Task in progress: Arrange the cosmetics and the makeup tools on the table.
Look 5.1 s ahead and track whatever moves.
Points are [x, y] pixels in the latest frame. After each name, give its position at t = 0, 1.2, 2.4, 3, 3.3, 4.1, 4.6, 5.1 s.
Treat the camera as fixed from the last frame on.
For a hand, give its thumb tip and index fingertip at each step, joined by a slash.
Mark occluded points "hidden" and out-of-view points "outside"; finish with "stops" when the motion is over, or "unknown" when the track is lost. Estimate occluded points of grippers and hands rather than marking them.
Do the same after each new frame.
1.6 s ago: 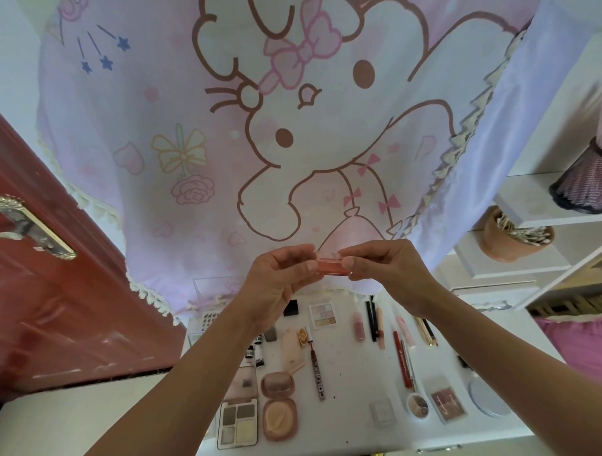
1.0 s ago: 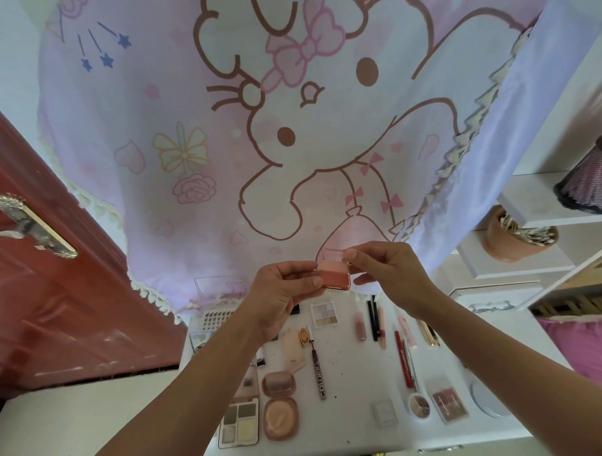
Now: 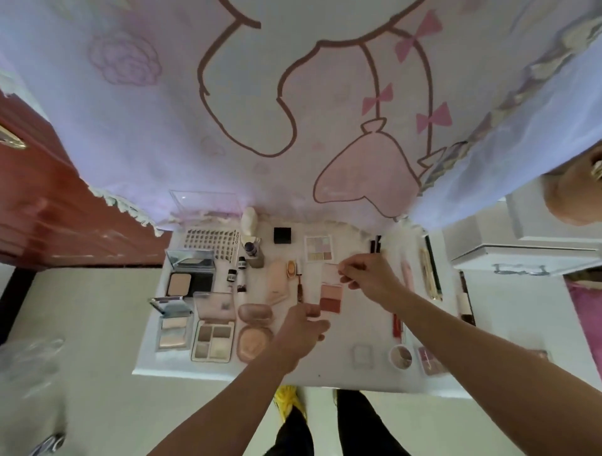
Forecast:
pink two-tone blush compact: [331, 298] [316, 300] [318, 312] stops
small clear square compact with white powder: [362, 355] [362, 355] [365, 308] [378, 278] [385, 265] [402, 250] [400, 255] [394, 245]
left hand: [327, 324]/[327, 313] [320, 316]/[324, 314] [312, 316]/[314, 315] [362, 279]/[358, 269] [365, 252]/[364, 243] [373, 258]/[377, 234] [381, 269]/[379, 233] [376, 255]/[365, 225]
right hand: [341, 269]/[339, 272] [348, 269]/[348, 264] [354, 326]/[361, 290] [384, 275]/[386, 264] [394, 263]/[388, 251] [408, 250]/[403, 247] [404, 249]/[399, 242] [400, 248]/[388, 224]

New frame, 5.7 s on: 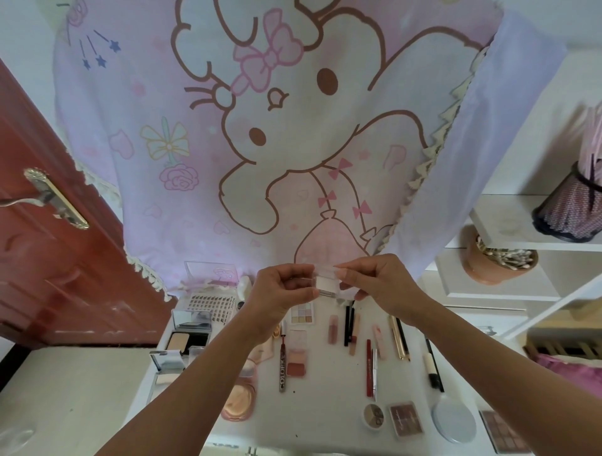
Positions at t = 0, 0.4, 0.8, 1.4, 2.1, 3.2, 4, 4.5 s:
small clear square compact with white powder: [326, 285] [310, 331] [292, 394] [290, 406] hidden [293, 417] stops
round three-shade concealer pot: [373, 415] [373, 415] [373, 415] [372, 414] [371, 413] [334, 330] [306, 320] [310, 307]
round clear lid with black lettering: [373, 414] [373, 414] [373, 414] [372, 413] [371, 412] [337, 330] [307, 320] [315, 305]
left hand: [317, 295]/[315, 271] [299, 349]/[299, 331] [284, 410]/[285, 398] [286, 424]/[287, 414] [306, 407]/[308, 396] [314, 332]/[318, 340] [296, 322]/[298, 323] [309, 317]/[303, 292]
right hand: [340, 271]/[332, 269] [330, 306]/[325, 310] [305, 372]/[306, 374] [299, 392]/[300, 393] [371, 401]/[371, 389] [326, 350]/[330, 317] [318, 325]/[315, 312] [324, 311]/[310, 310]

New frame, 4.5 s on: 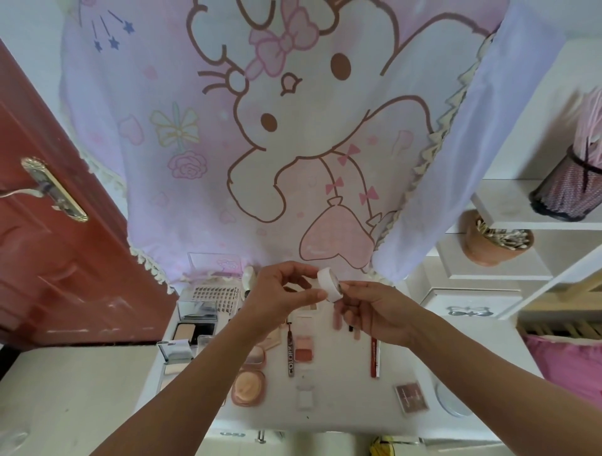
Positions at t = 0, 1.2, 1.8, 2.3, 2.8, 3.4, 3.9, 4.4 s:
round three-shade concealer pot: [327, 285] [322, 287] [324, 285] [323, 286] [323, 289] [323, 289] [315, 284] [314, 328]
round clear lid with black lettering: [332, 283] [328, 286] [329, 284] [328, 285] [328, 288] [329, 288] [340, 276] [366, 304]
left hand: [327, 294]/[319, 273] [329, 305]/[325, 272] [334, 305]/[326, 273] [331, 305]/[323, 271] [332, 308]/[324, 275] [331, 309]/[322, 275] [317, 305]/[312, 276] [322, 348]/[311, 321]
right hand: [340, 289]/[324, 290] [326, 280]/[329, 296] [331, 284]/[328, 291] [327, 280]/[327, 294] [327, 284]/[325, 290] [326, 286]/[327, 291] [337, 274]/[333, 276] [361, 303]/[361, 300]

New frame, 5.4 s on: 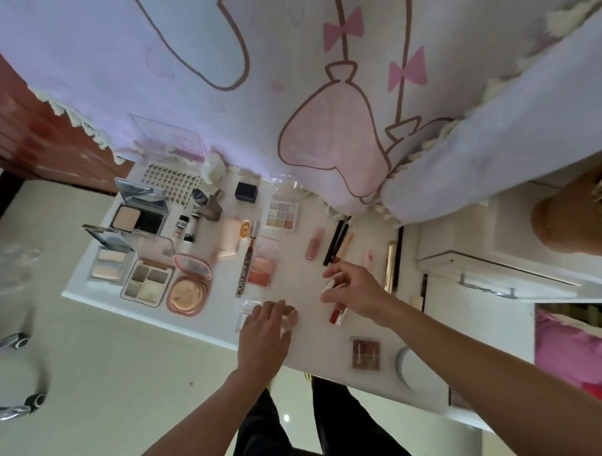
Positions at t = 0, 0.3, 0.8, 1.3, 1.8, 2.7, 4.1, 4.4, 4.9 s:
round three-shade concealer pot: [289, 317] [286, 315] [283, 317] [276, 317] stops
round clear lid with black lettering: [331, 283] [303, 276] [292, 282] [294, 283] [285, 292] [279, 303] stops
pink lip gloss tube: [313, 247] [313, 247] [313, 247] [313, 247] [313, 247] [302, 252] [311, 219] [308, 222] [304, 221]
pink lip gloss cap with applicator wand: [318, 233] [318, 233] [318, 233] [318, 233] [318, 233] [323, 254] [336, 226] [332, 228] [331, 229]
left hand: [293, 345]/[286, 311] [283, 323]/[276, 302] [281, 322]/[274, 312] [268, 340]/[266, 323] [268, 346]/[265, 322] [275, 264]/[271, 255] [294, 217]/[303, 216] [290, 221]/[298, 217] [286, 220]/[294, 216]
right hand: [320, 300]/[323, 280] [300, 289]/[300, 258] [303, 294]/[296, 266] [296, 314]/[289, 310] [294, 289]/[290, 278] [312, 259]/[311, 252] [338, 228]/[333, 221] [337, 213]/[327, 225] [333, 225]/[329, 218]

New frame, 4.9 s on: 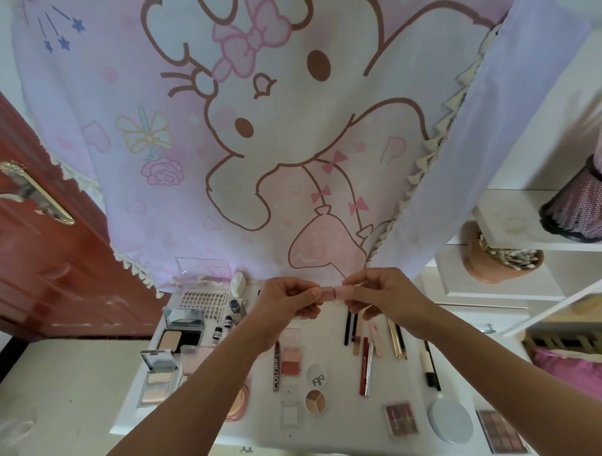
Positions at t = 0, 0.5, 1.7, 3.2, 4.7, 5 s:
pink lip gloss tube: [326, 294] [329, 296] [331, 302] [317, 303] stops
pink lip gloss cap with applicator wand: [345, 292] [351, 294] [352, 300] [360, 298] [381, 334] [389, 336]
left hand: [317, 294]/[320, 292] [320, 295]/[324, 294] [323, 302]/[322, 298] [308, 304]/[311, 304] [321, 300]/[320, 303] [319, 303]/[323, 303]
right hand: [345, 289]/[342, 287] [349, 298]/[347, 286] [346, 291]/[344, 299] [357, 298]/[354, 290] [380, 335]/[375, 342] [385, 338]/[382, 344]

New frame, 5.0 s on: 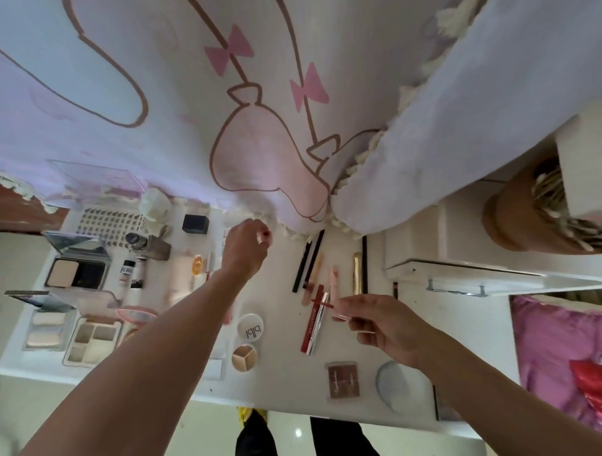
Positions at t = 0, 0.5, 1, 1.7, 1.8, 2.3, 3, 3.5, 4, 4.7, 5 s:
pink lip gloss cap with applicator wand: [340, 310] [326, 304] [270, 274] [259, 281] stops
black makeup pen: [302, 267] [302, 267] [302, 267] [302, 267] [302, 267] [302, 267] [308, 271] [265, 285] [238, 301] [232, 301] [220, 302]
left hand: [266, 240]/[270, 240] [253, 244]/[256, 220] [208, 258]/[210, 238] [195, 260]/[197, 242] [195, 260]/[198, 242] [244, 281]/[249, 266] [241, 290]/[245, 278] [246, 275]/[248, 267] [202, 300]/[207, 314] [182, 295]/[195, 324] [173, 283]/[188, 288]
right hand: [337, 309]/[333, 311] [325, 308]/[322, 310] [269, 272]/[274, 289] [255, 280]/[269, 291] [255, 278]/[271, 290] [321, 267]/[320, 274] [305, 272]/[318, 282] [279, 295]/[272, 294] [269, 287]/[266, 321] [281, 288]/[269, 298] [259, 313]/[254, 337]

